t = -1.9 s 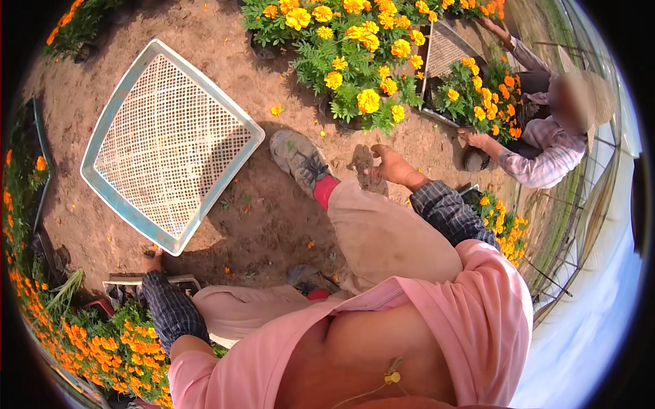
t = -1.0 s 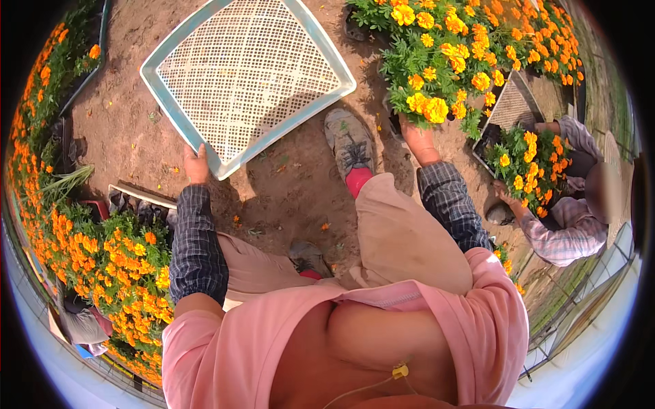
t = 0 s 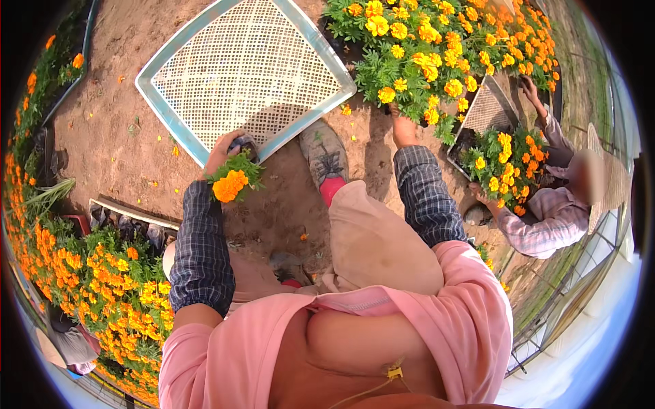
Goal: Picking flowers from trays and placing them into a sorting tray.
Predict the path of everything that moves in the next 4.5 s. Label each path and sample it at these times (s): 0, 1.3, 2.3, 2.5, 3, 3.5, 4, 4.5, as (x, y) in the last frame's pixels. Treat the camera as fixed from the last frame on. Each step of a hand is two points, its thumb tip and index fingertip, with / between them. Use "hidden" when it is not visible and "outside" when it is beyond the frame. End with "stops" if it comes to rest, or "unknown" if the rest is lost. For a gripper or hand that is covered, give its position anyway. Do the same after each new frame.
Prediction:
potted orange marigold: (234, 174) (209, 196) (219, 199) stops
potted orange marigold: (390, 90) (210, 162) (225, 157) (228, 156) (228, 159) (230, 159) (229, 160) (226, 170)
potted yellow-orange marigold: hidden hidden hidden hidden hidden (423, 63) (404, 68) (335, 22)
small marigold bud: hidden hidden hidden outside outside (361, 75) hidden hidden
left hand: (239, 148)/(243, 131) (219, 116)/(229, 114) (232, 127)/(235, 122) (229, 120)/(237, 120) (234, 130)/(236, 119) (233, 130)/(233, 111) (230, 135)/(233, 115) (216, 143)/(222, 135)
right hand: (398, 116)/(394, 99) (249, 130)/(230, 123) (355, 40)/(358, 37) outside (369, 8)/(370, 5) (364, 78)/(364, 81) (375, 71)/(380, 67) (321, 32)/(327, 30)

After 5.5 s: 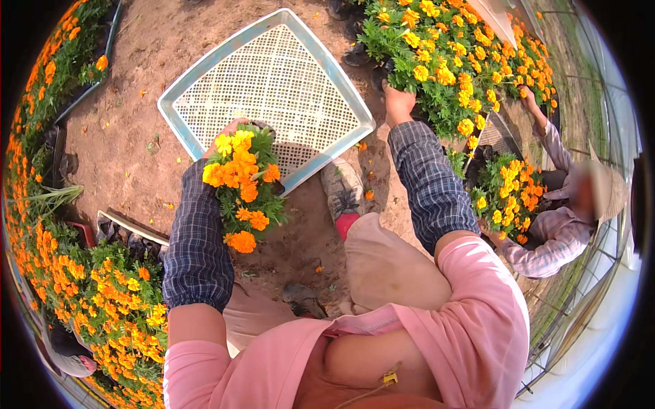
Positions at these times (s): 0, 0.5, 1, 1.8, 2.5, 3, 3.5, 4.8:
potted yellow-orange marigold: (235, 164) (236, 149) (240, 145) (251, 159) stops
potted yellow-orange marigold: (404, 59) (422, 50) outside (234, 133) stops
potted yellow marigold: hidden hidden (427, 17) (398, 3) (207, 87) (188, 93) (189, 82) (203, 91)
potted yellow-orange marigold: hidden hidden hidden hidden outside outside outside (191, 86)
left hand: (263, 131)/(269, 113) (249, 142)/(252, 130) (237, 125)/(241, 119) (234, 110)/(246, 108) (187, 80)/(197, 78) (218, 96)/(225, 90) (212, 101)/(222, 97) (199, 80)/(206, 80)
right hand: (402, 82)/(411, 83) (399, 71)/(402, 72) (319, 29)/(318, 25) (378, 30)/(383, 30) (227, 91)/(226, 88) (361, 5)/(376, 3) outside (209, 104)/(200, 103)

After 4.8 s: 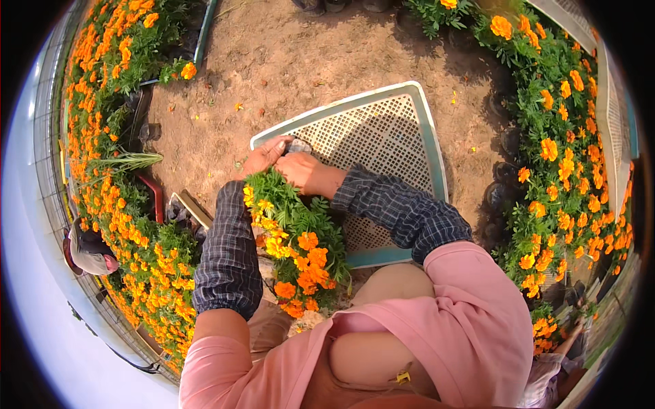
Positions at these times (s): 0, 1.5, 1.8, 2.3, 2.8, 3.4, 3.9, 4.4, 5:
potted yellow marigold: hidden (474, 38) (471, 28) (241, 173) (246, 169) (248, 166) (240, 162) (241, 152) (242, 137)
potted yellow marigold: hidden hidden hidden hidden hidden hidden hidden (531, 124) (482, 125)
left hand: (289, 133)/(297, 128) (305, 153)/(303, 132) (302, 156)/(303, 140) (291, 176)/(290, 163) (228, 169)/(234, 164) (237, 150)/(236, 145) (170, 129)/(158, 120) (359, 77)/(371, 54) (460, 124)/(473, 115)
right hand: (294, 167)/(286, 162) (464, 66)/(467, 55) (481, 57)/(461, 40) (291, 148)/(290, 143) (296, 142)/(293, 137) (298, 142)/(297, 139) (294, 142)/(291, 136) (479, 105)/(486, 106) (479, 133)/(483, 125)

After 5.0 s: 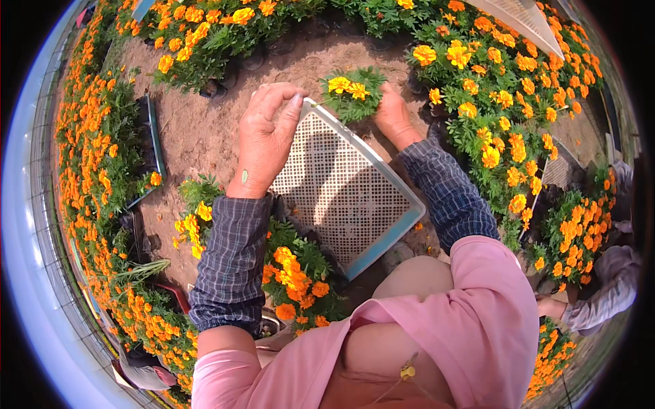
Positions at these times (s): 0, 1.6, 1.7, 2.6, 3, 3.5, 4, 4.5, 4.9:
potted yellow marigold: (353, 92) (255, 232) stops
potted yellow-orange marigold: hidden (499, 201) (499, 201) (499, 201) (504, 206) (459, 202) (348, 266) (352, 258) (351, 258)
left hand: (299, 104)/(303, 91) (340, 144)/(344, 155) (341, 146)/(345, 158) (367, 240)/(369, 229) (363, 240)/(364, 228) (356, 220)/(359, 223) (346, 218)/(350, 212) stops
right hand: (378, 101)/(376, 93) (465, 171)/(469, 169) (471, 173)/(474, 168) (477, 222)/(481, 226) (493, 216)/(501, 206) (454, 196)/(452, 180) (373, 226)/(363, 216) (508, 170)/(512, 164) (507, 159)/(512, 159)

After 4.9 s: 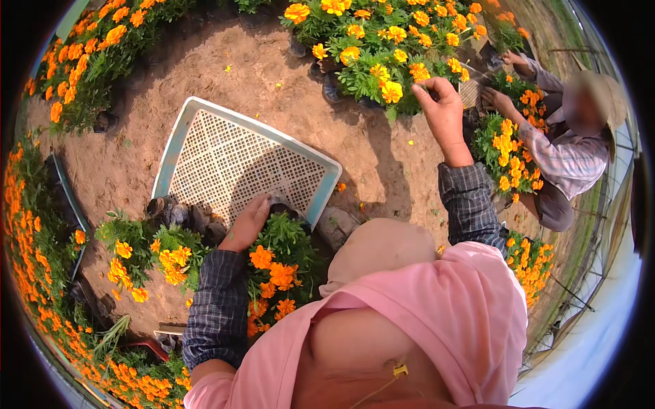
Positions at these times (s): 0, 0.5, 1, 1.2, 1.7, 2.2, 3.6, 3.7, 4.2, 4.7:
potted yellow-orange marigold: (278, 243) (276, 249) (274, 247) (273, 248) (260, 263) (260, 263) hidden hidden hidden hidden
potted yellow-orange marigold: (389, 92) (378, 90) (384, 96) (379, 119) (283, 247) (281, 240) stops
potted yellow-orange marigold: hidden hidden hidden hidden (354, 78) (341, 56) (250, 223) (250, 225) (245, 227) (240, 215)
potted yellow marigold: hidden (423, 83) (423, 83) (423, 83) (423, 83) (423, 83) (423, 83) (423, 83) (363, 90) (202, 192)
left hand: (267, 204)/(267, 196) (267, 209)/(267, 202) (268, 208)/(268, 202) (268, 207)/(268, 201) (234, 191)/(237, 185) (236, 195)/(236, 191) (232, 187)/(229, 173) (232, 189)/(229, 173) (226, 181)/(229, 171) (184, 163)/(192, 155)
right hand: (414, 91)/(420, 89) (374, 89)/(377, 89) (378, 115)/(377, 104) (361, 125)/(357, 111) (261, 210)/(248, 209) (337, 76)/(341, 63) (384, 118)/(391, 119) (402, 116)/(410, 114) (370, 98)/(373, 92) (235, 161)/(216, 151)

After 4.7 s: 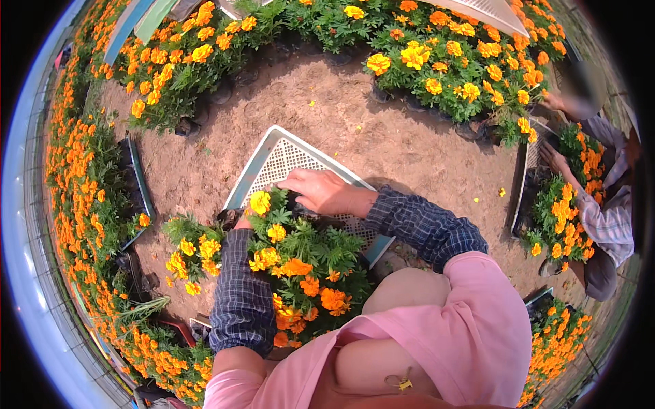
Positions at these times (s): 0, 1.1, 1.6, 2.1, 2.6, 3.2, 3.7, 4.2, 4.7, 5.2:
potted yellow marigold: (271, 223) (269, 231) (269, 228) (272, 227) (266, 227) (266, 226) (272, 251) stops
potted yellow marigold: (430, 88) (430, 88) (430, 88) (430, 88) (430, 88) (396, 99) (256, 207) (259, 210) (264, 225) (280, 234)
potted yellow marigold: hidden hidden hidden hidden (485, 103) (485, 103) (485, 103) (488, 103) (371, 106) (210, 205)
small orange marigold flower head: hidden hidden hidden (447, 59) (415, 175) stops
left hand: (256, 185)/(265, 178) (271, 193)/(281, 187) (274, 193)/(281, 186) (272, 190)/(282, 187) (271, 191)/(281, 186) (272, 196)/(283, 190) (234, 168)/(253, 168) (265, 178)/(277, 173) (260, 187)/(269, 181) (273, 215)/(271, 211)
right hand: (305, 195)/(289, 182) (390, 28)/(395, 23) (455, 29)/(446, 23) (438, 61)/(443, 59) (435, 145)/(445, 133) (397, 109)/(399, 103) (293, 191)/(279, 176) (477, 121)/(490, 121) (369, 117)/(349, 105) (250, 206)/(247, 198)

